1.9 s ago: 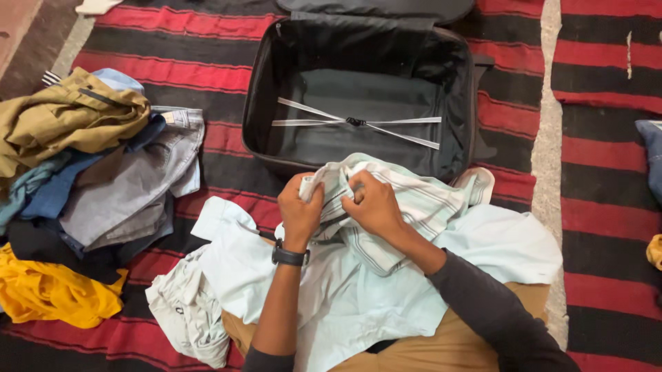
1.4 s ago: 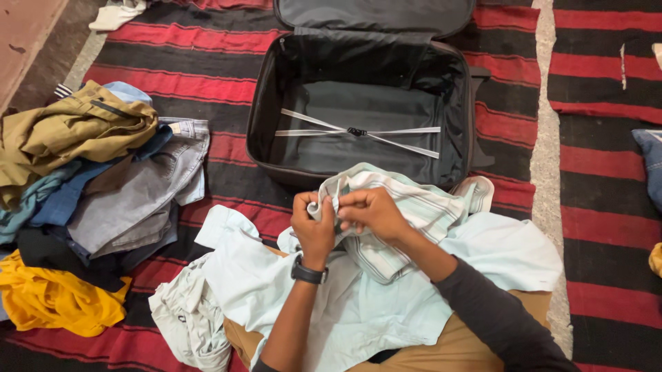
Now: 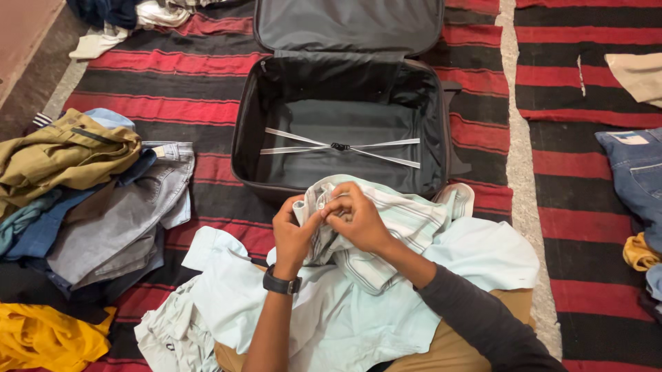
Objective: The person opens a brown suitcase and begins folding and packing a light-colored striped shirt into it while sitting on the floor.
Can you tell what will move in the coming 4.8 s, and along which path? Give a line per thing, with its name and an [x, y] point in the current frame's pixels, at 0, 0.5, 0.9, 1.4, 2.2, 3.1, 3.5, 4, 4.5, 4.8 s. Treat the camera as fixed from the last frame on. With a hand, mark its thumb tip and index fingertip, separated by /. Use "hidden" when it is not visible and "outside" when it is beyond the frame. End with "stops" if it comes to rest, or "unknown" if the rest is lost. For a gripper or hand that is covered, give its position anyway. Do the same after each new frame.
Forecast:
left hand: [322, 211]/[315, 201] [315, 213]/[314, 206] [298, 201]/[297, 207] [315, 207]/[310, 213] [316, 208]/[308, 209] [319, 218]/[319, 220] [320, 224]/[318, 227] [323, 232]/[323, 227] [321, 221]/[320, 216] [326, 220]/[322, 218]
right hand: [330, 215]/[335, 197] [327, 220]/[326, 210] [323, 222]/[321, 216] [326, 221]/[327, 215] [327, 220]/[330, 217] [328, 226]/[329, 222] [330, 232]/[329, 226] [327, 238]/[324, 221] [325, 224]/[329, 219] [330, 222]/[331, 217]

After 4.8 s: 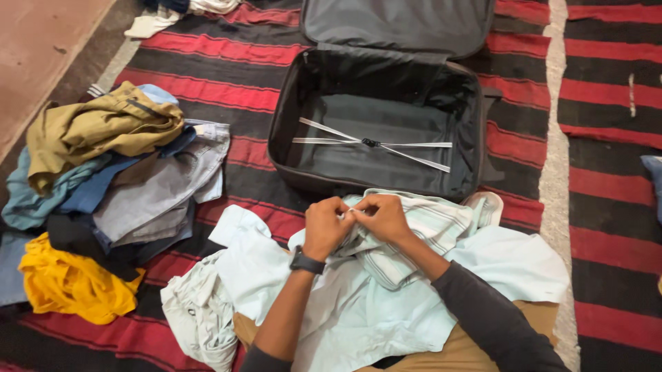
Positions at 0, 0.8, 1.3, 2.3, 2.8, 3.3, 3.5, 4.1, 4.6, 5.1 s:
light striped shirt: [409, 232] [412, 230] [414, 234] [351, 205] [345, 205] [343, 194] [346, 179] [359, 188] [346, 208] [356, 210]
left hand: [350, 212]/[346, 209] [345, 206]/[350, 201] [352, 215]/[355, 210] [272, 140]/[274, 114] [312, 245]/[298, 232] [298, 133]/[295, 140] [295, 122]/[292, 126] [347, 228]/[341, 191] [326, 208]/[338, 185] [348, 228]/[331, 213]
right hand: [353, 214]/[355, 210] [359, 210]/[358, 205] [366, 220]/[364, 214] [392, 163]/[402, 155] [377, 232]/[397, 227] [386, 194]/[394, 186] [345, 224]/[354, 197] [356, 100]/[359, 103] [374, 202]/[367, 193] [398, 192]/[405, 189]

